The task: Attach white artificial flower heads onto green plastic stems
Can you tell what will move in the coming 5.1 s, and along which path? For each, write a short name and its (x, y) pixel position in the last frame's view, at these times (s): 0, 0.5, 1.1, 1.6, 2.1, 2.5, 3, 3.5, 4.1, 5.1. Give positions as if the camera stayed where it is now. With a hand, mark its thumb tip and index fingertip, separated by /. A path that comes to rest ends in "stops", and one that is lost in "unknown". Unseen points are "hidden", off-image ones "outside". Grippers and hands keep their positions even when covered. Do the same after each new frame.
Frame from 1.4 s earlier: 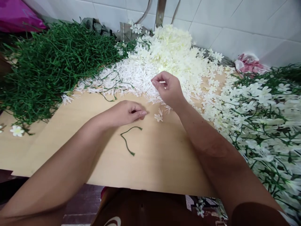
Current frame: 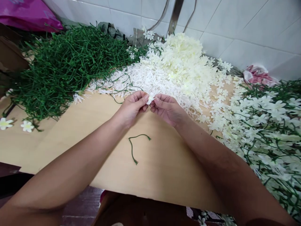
green forked plastic stem: (130, 139) (130, 139) (130, 139) (130, 139) (130, 139) (135, 133) (137, 116) (138, 116) (134, 118) (138, 120)
white flower head: (150, 99) (150, 101) (152, 100) (148, 99) (158, 99) (159, 101) (154, 103) (153, 104) (150, 106) (151, 107)
left hand: (155, 95)/(147, 100) (152, 97)/(147, 97) (159, 99)/(151, 96) (155, 96)/(148, 98) (152, 121)/(147, 120) (146, 125)/(146, 127) (153, 106)/(148, 106) (150, 104)/(146, 105) (152, 107)/(146, 108) (157, 105)/(148, 107)
right hand: (154, 99)/(155, 102) (152, 99)/(154, 103) (152, 99)/(157, 100) (148, 102)/(156, 100) (151, 99)/(158, 100) (159, 100)/(160, 101) (156, 102)/(156, 102) (152, 101)/(156, 102) (148, 108)/(153, 107) (149, 109)/(155, 108)

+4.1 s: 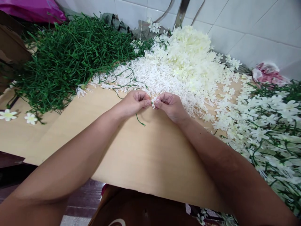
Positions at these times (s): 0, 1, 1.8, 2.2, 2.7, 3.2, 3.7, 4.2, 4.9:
green forked plastic stem: (137, 114) (141, 115) (140, 114) (142, 113) (143, 112) (145, 112) (144, 114) (142, 120) (139, 122)
white flower head: (153, 102) (154, 102) (153, 100) (156, 99) (156, 98) (155, 100) (154, 100) (161, 110) (159, 117)
left hand: (155, 103)/(149, 104) (161, 101)/(151, 103) (152, 100)/(150, 101) (157, 97)/(152, 106) (160, 94)/(150, 105) (160, 97)/(149, 105) (165, 98)/(150, 106) (166, 108)/(156, 115) (156, 100)/(152, 105)
right hand: (152, 104)/(156, 103) (153, 104)/(158, 104) (153, 99)/(157, 101) (158, 99)/(158, 100) (158, 99)/(158, 100) (156, 101)/(158, 100) (152, 102)/(159, 102) (164, 101)/(168, 99) (193, 77)/(189, 82)

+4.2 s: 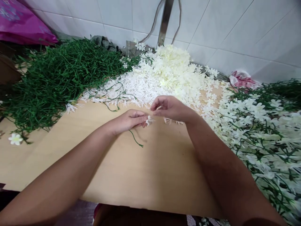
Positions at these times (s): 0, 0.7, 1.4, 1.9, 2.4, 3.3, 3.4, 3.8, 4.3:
green forked plastic stem: (131, 132) (130, 133) (130, 133) (130, 133) (130, 133) (130, 133) (130, 133) (130, 133) (139, 124)
white flower head: (149, 121) (149, 127) (149, 127) (149, 127) (149, 127) (149, 127) (149, 127) (149, 127) (148, 123)
white flower head: hidden hidden hidden hidden (159, 88) (155, 96) (155, 96) (154, 100) (160, 101)
left hand: (152, 119)/(145, 126) (144, 111)/(141, 116) (165, 83)/(165, 83) (165, 83)/(164, 84) (159, 89)/(157, 87) (154, 98)/(154, 95) (155, 99)/(154, 96) (155, 100)/(153, 97) (143, 144)/(145, 147)
right hand: (151, 112)/(155, 109) (176, 88)/(174, 92) (187, 78)/(188, 80) (181, 80)/(184, 83) (169, 85)/(171, 85) (160, 97)/(159, 101) (160, 97)/(158, 101) (156, 99)/(157, 98) (160, 99)/(163, 100)

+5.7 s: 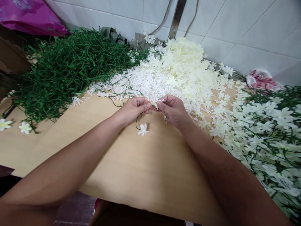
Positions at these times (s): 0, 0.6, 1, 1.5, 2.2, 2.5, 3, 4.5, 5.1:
white flower head: (143, 130) (146, 131) (141, 133) (150, 120) (144, 124) (146, 122) (150, 122) (147, 130) (146, 132)
left hand: (157, 106)/(150, 109) (155, 107)/(149, 110) (156, 110)/(149, 111) (156, 101)/(149, 104) (150, 98)/(149, 105) (149, 101)/(147, 109) (153, 102)/(147, 105) (157, 105)/(146, 111) (159, 107)/(146, 115)
right hand: (156, 105)/(160, 105) (150, 110)/(157, 109) (149, 112)/(156, 111) (151, 109)/(158, 105) (152, 106)/(157, 104) (157, 104)/(160, 102) (155, 106)/(157, 106) (156, 108)/(159, 105) (152, 112)/(158, 110)

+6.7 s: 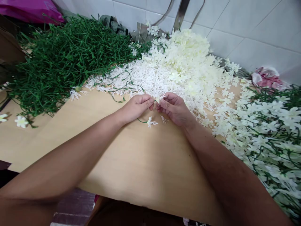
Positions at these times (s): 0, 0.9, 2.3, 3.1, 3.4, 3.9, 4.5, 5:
green forked plastic stem: (139, 119) (137, 121) (142, 125) hidden hidden hidden hidden hidden
white flower head: (150, 122) (147, 125) (153, 131) hidden hidden hidden hidden hidden
white flower head: (158, 100) (157, 102) (157, 109) hidden hidden hidden hidden hidden
white plastic stamen: hidden hidden hidden hidden hidden (169, 70) (155, 91) (153, 89)
left hand: (161, 99)/(151, 110) (162, 100)/(152, 109) (160, 108)/(154, 113) (158, 104)/(158, 113) (160, 108)/(159, 115) (160, 108)/(160, 116) (158, 95)/(156, 93) (157, 94)/(154, 96)
right hand: (160, 102)/(162, 101) (157, 106)/(159, 104) (153, 113)/(161, 110) unknown

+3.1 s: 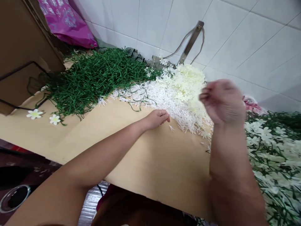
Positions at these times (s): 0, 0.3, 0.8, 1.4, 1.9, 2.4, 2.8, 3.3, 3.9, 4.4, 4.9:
white flower head: hidden hidden hidden hidden hidden hidden hidden (180, 96) (161, 104) stops
white plastic stamen: hidden hidden (178, 91) (168, 106) (167, 104) (161, 106) (164, 111) (164, 110) (156, 114) stops
left hand: (169, 115)/(169, 122) (170, 118)/(169, 125) (170, 119)/(169, 125) (170, 109)/(167, 107) (169, 108)/(166, 109) (165, 103)/(162, 109) (164, 107)/(165, 111) (167, 106)/(166, 108) (161, 102)/(156, 105) (162, 105)/(157, 106) (163, 106)/(158, 106)

